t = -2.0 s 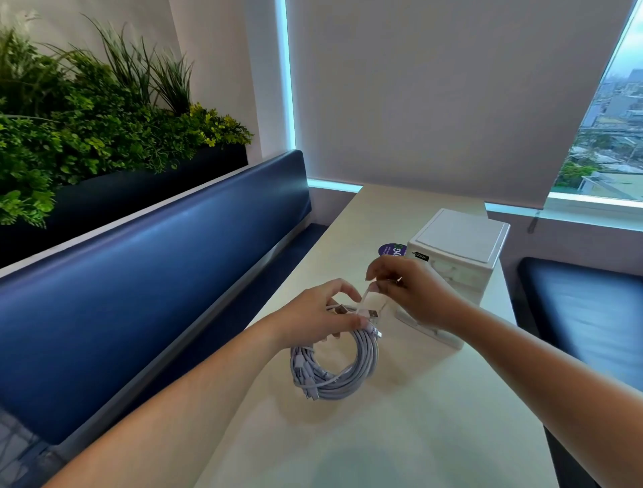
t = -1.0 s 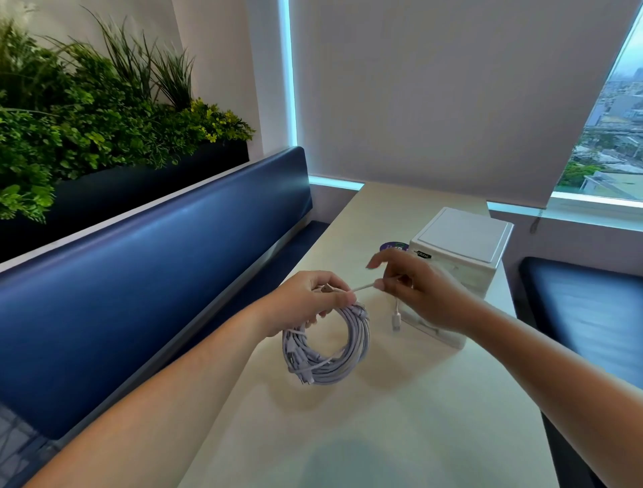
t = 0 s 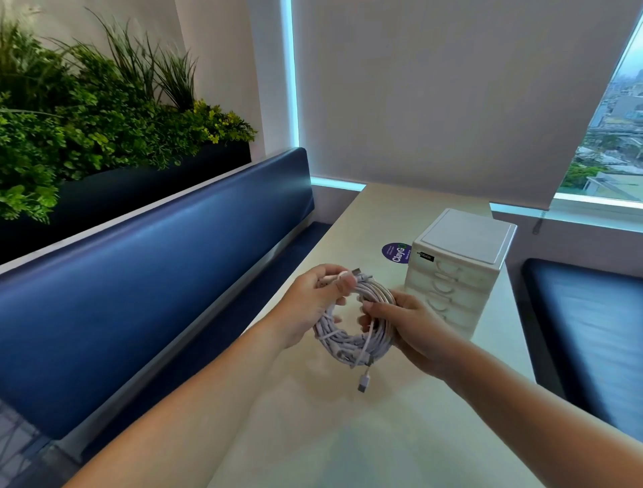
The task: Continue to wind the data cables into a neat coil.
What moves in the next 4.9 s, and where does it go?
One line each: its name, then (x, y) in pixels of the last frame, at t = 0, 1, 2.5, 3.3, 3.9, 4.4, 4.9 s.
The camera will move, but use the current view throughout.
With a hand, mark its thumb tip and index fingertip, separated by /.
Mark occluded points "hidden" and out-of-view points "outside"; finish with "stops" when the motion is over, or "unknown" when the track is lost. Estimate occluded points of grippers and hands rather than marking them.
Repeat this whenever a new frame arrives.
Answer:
coiled bundle of white data cables: (354, 319) (352, 333) (339, 355) (357, 342) (366, 351) (368, 350) (357, 333)
left hand: (356, 278)/(352, 273) (346, 310)/(348, 316) (356, 326)/(341, 333) (361, 299)/(346, 318) (364, 319)/(369, 300) (363, 318)/(362, 313) (353, 307)/(352, 312)
right hand: (363, 306)/(356, 302) (365, 332)/(360, 315) (374, 295)/(368, 307) (383, 305)/(365, 317) (375, 331)/(373, 323) (365, 324)/(372, 292) (369, 340)/(376, 321)

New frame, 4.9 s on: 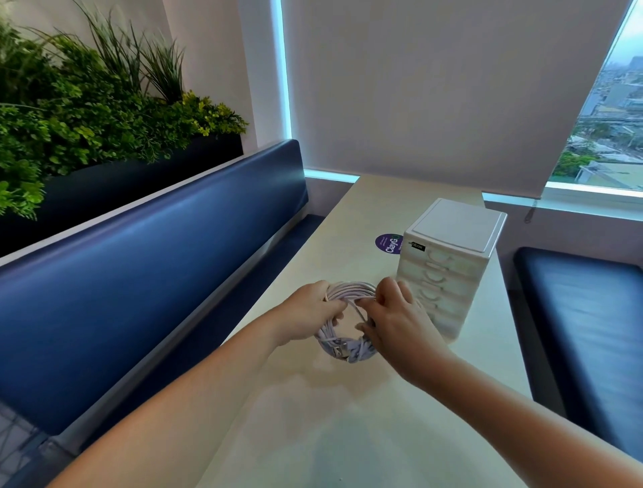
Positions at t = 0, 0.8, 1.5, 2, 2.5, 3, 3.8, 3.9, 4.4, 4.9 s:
coiled bundle of white data cables: (349, 322) (345, 325) (347, 325) (343, 321) (339, 316) (343, 312) (345, 307) (343, 306) (341, 307) (342, 315)
left hand: (345, 297)/(344, 302) (352, 303)/(339, 308) (352, 298)/(343, 304) (353, 291)/(346, 295) (350, 284)/(346, 287) (348, 277)/(347, 281) (348, 273)/(342, 281) (344, 270)/(338, 280) (344, 270)/(337, 284) (345, 279)/(339, 291)
right hand: (360, 329)/(368, 310) (365, 305)/(377, 325) (372, 296)/(378, 315) (376, 283)/(375, 289) (380, 289)/(381, 288) (381, 288)/(383, 286) (366, 302)/(372, 288) (364, 329)/(368, 286) (363, 338)/(362, 261) (387, 291)/(373, 287)

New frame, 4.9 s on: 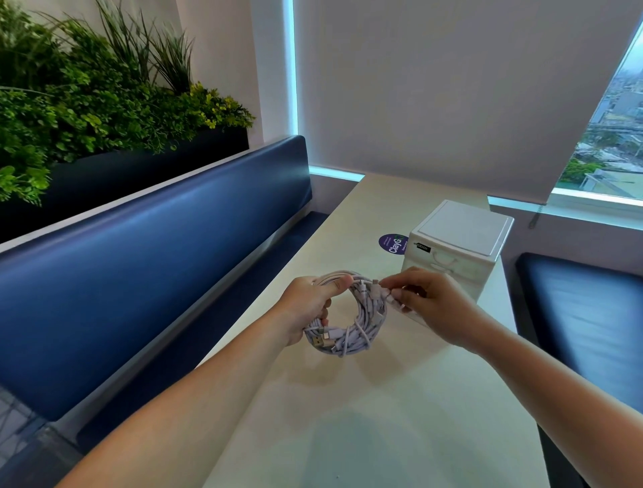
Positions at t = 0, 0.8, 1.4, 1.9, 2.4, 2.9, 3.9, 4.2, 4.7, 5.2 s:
coiled bundle of white data cables: (346, 313) (348, 318) (349, 319) (349, 316) (350, 315) (347, 314) (368, 335) (372, 353) (373, 341) (373, 350)
left hand: (350, 277)/(343, 289) (357, 280)/(346, 293) (358, 282)/(347, 296) (357, 279)/(346, 292) (357, 278)/(348, 291) (354, 277)/(345, 291) (371, 303)/(358, 316) (365, 322)/(364, 300) (364, 314)/(365, 309) (366, 293)/(371, 322)
right hand: (392, 291)/(378, 286) (389, 310)/(388, 300) (376, 316)/(386, 317) (383, 328)/(387, 316) (381, 320)/(390, 316) (383, 316)/(389, 304) (364, 303)/(376, 311) (356, 328)/(362, 300) (363, 310)/(366, 295) (361, 320)/(352, 290)

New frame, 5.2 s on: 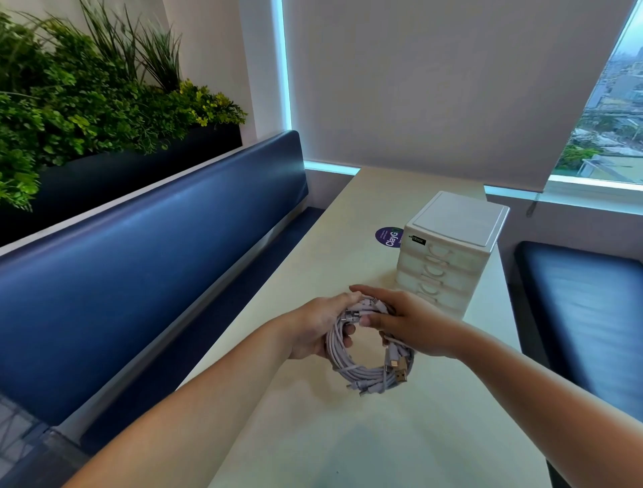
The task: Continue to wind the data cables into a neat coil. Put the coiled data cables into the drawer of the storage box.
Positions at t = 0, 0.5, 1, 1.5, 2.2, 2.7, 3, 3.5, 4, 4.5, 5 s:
coiled bundle of white data cables: (369, 345) (364, 339) (369, 339) (359, 340) (359, 335) (358, 340) (355, 342) (365, 342) (359, 339) (368, 356) (376, 378)
left hand: (361, 289)/(367, 318) (351, 283)/(361, 306) (357, 283)/(366, 307) (364, 279)/(363, 306) (363, 288)/(359, 300) (370, 291)/(361, 306) (359, 292)/(356, 309) (362, 289)/(372, 313) (356, 288)/(364, 302) (356, 309)/(368, 315) (373, 327)/(377, 340)
right hand: (356, 316)/(346, 286) (366, 288)/(345, 286) (367, 288)/(355, 266) (375, 295)/(353, 298) (366, 286)/(354, 271) (373, 291)/(370, 290) (375, 290)/(365, 294) (361, 304)/(359, 294) (369, 297)/(365, 299) (376, 314)/(373, 321) (374, 332)/(380, 337)

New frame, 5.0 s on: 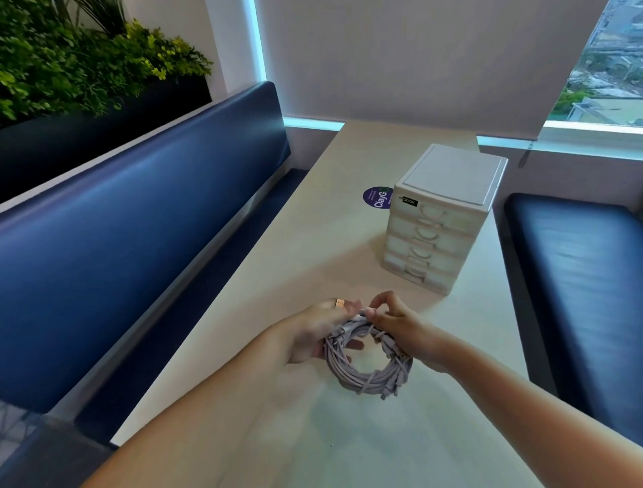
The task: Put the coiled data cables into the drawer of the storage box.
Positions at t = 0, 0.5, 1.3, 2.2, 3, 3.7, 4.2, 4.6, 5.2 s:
coiled bundle of white data cables: (368, 354) (366, 357) (369, 367) (372, 367) stops
translucent plastic drawer: (426, 233) (426, 233) (426, 233) (426, 233) (431, 231) (426, 245) (428, 248) (423, 261) (413, 264)
left hand: (362, 301)/(368, 315) (355, 313)/(347, 313) (367, 335)/(360, 308) (388, 279)/(388, 273) (420, 253)/(425, 238) (409, 259)/(405, 256) (409, 260)/(411, 258) (398, 278)/(400, 276) (368, 338)/(370, 322)
right hand: (364, 306)/(370, 311) (369, 328)/(380, 326) (381, 342)/(379, 334) (442, 259)/(438, 259) (466, 205)/(463, 202) (464, 207)/(461, 202) (467, 205)/(461, 201) (471, 203)/(463, 200) (414, 363)/(406, 354)

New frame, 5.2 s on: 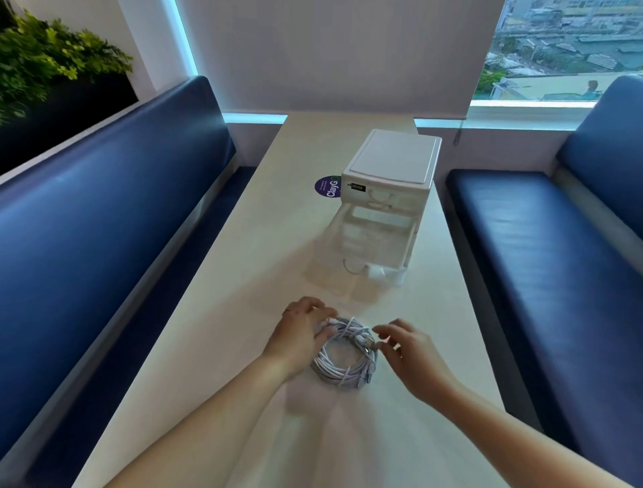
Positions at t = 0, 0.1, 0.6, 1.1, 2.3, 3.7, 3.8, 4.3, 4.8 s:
coiled bundle of white data cables: (345, 352) (344, 352) (343, 355) (340, 353) (340, 342) (369, 229) (369, 231) stops
left hand: (334, 325)/(334, 310) (340, 336)/(342, 322) (343, 345)/(343, 334) (334, 323)/(309, 310) (354, 343)/(314, 295) (350, 203)/(361, 200) (352, 203)/(362, 200) (356, 211)/(354, 206) (353, 216)/(347, 216)
right hand: (380, 342)/(372, 334) (377, 344)/(367, 340) (372, 344)/(368, 342) (358, 359)/(368, 338) (349, 327)/(343, 308) (365, 231)/(386, 198) (364, 236)/(388, 203) (374, 236)/(390, 212) (373, 238)/(390, 213)

